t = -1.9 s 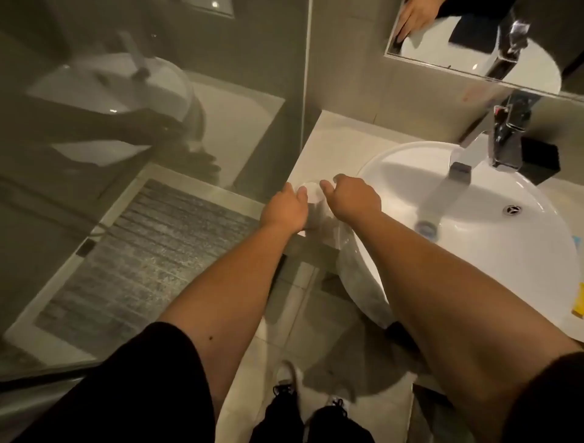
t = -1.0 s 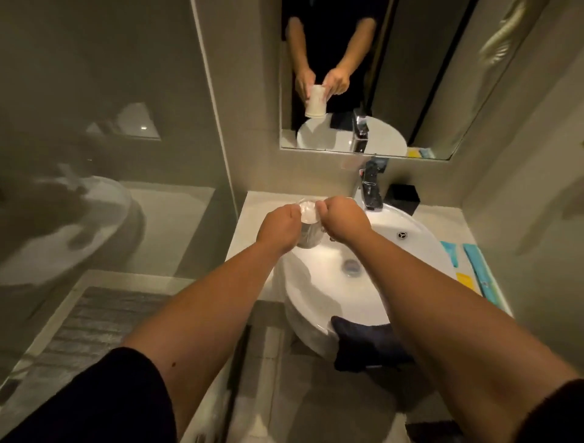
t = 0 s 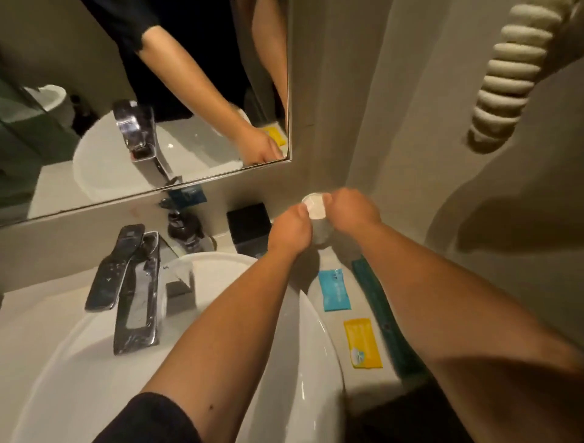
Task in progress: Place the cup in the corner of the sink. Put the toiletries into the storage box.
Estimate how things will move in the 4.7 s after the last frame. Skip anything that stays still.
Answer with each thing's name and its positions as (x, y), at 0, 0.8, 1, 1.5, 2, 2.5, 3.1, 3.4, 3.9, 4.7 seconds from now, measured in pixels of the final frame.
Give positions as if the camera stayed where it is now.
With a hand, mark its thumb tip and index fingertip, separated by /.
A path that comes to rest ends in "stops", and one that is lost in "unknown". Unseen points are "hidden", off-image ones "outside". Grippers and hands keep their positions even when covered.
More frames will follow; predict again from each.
small yellow sachet: (362, 343) (362, 343) (358, 337) (363, 336) (343, 275) (282, 232) (252, 223) (255, 229) (253, 226) (246, 223)
small blue sachet: (334, 289) (334, 289) (339, 292) (347, 289) (329, 267) hidden hidden hidden hidden (237, 214)
long teal toiletry packet: (385, 315) (385, 315) (385, 315) (385, 315) (385, 315) (385, 315) hidden hidden hidden (372, 288)
left hand: (300, 204)/(305, 219) (319, 266)/(309, 264) (328, 286)/(320, 277) (335, 274)/(332, 271) (327, 250)/(336, 264) (275, 218)/(276, 214) (233, 212)/(237, 211) (231, 222)/(229, 219) (230, 219)/(230, 212) (268, 280)/(256, 251)
right hand: (328, 193)/(333, 202) (365, 276)/(375, 284) (358, 328)/(377, 329) (369, 336)/(378, 346) (347, 272)/(344, 261) (285, 219)/(281, 213) (256, 208)/(257, 214) (261, 214)/(260, 213) (255, 208)/(259, 203) (368, 312)/(378, 306)

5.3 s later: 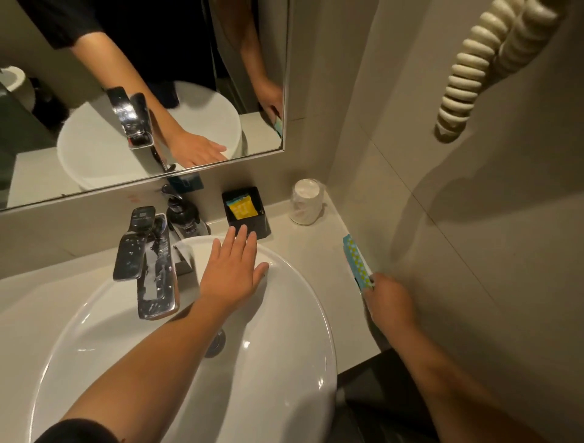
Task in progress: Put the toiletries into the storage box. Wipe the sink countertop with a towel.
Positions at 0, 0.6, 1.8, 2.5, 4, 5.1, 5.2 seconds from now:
long teal toiletry packet: (360, 267) (227, 174) stops
long white packet with black label: hidden hidden (353, 293) (242, 162) (242, 196) stops
left hand: (265, 260)/(251, 232) (265, 260)/(251, 231) (265, 258)/(251, 232) (234, 179)/(239, 181) (245, 283)/(234, 268) outside outside
right hand: (369, 290)/(371, 287) (243, 192)/(249, 201) (355, 299)/(362, 301) (245, 176)/(250, 182) (266, 277)/(262, 247) outside outside

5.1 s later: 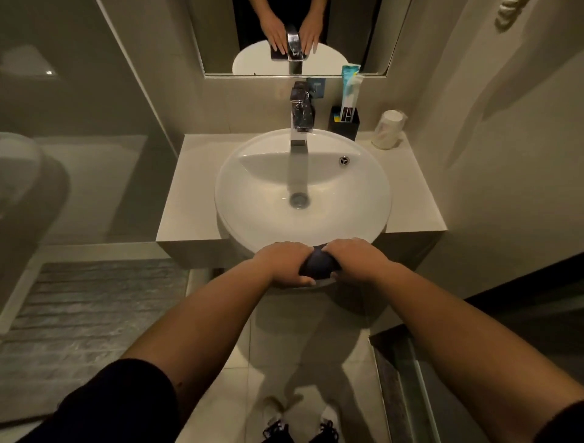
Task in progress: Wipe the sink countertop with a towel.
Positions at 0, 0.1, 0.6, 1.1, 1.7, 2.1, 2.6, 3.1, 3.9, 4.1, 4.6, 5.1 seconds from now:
dark navy towel: (318, 263) (318, 262) (263, 227) (177, 190) (168, 111) (196, 150) (179, 239) (184, 252) (221, 150) (210, 176) (204, 242) (230, 256)
left hand: (315, 281)/(311, 261) (311, 277)/(310, 262) (262, 225)/(264, 216) (166, 183)/(173, 177) (164, 130)/(164, 113) (185, 158)/(195, 146) (172, 255)/(176, 232) (172, 248)/(174, 239) (214, 156)/(229, 147) (206, 185)/(218, 172) (206, 250)/(216, 234) (212, 264)/(228, 244)
right hand: (327, 273)/(323, 256) (325, 267)/(322, 256) (263, 196)/(256, 181) (221, 150)/(227, 147) (263, 183)/(265, 158) (264, 184)/(262, 155) (262, 178)/(259, 150) (265, 173)/(258, 149) (263, 185)/(262, 155) (261, 184)/(260, 152) (253, 197)/(257, 177) (240, 220)/(230, 252)

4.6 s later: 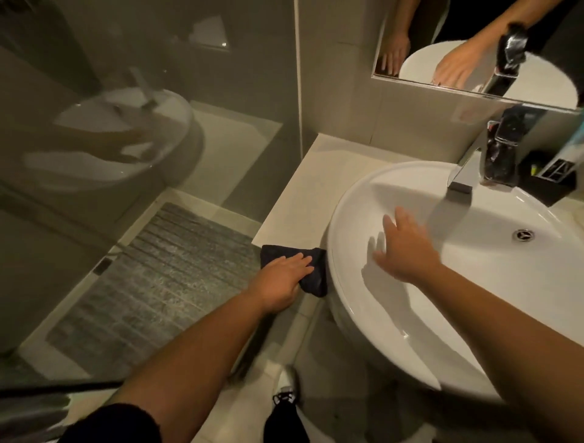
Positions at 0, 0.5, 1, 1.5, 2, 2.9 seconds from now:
dark navy towel: (297, 268) (330, 334) (387, 341) (479, 402) outside (433, 368)
left hand: (296, 279)/(313, 263) (306, 335)/(333, 313) (347, 357)/(375, 307) (431, 337)/(455, 283) (434, 414)/(441, 411) (408, 320)/(404, 310)
right hand: (375, 241)/(387, 217) (363, 292)/(331, 321) (396, 295)/(390, 290) (541, 369)/(532, 367) outside (478, 354)/(487, 340)

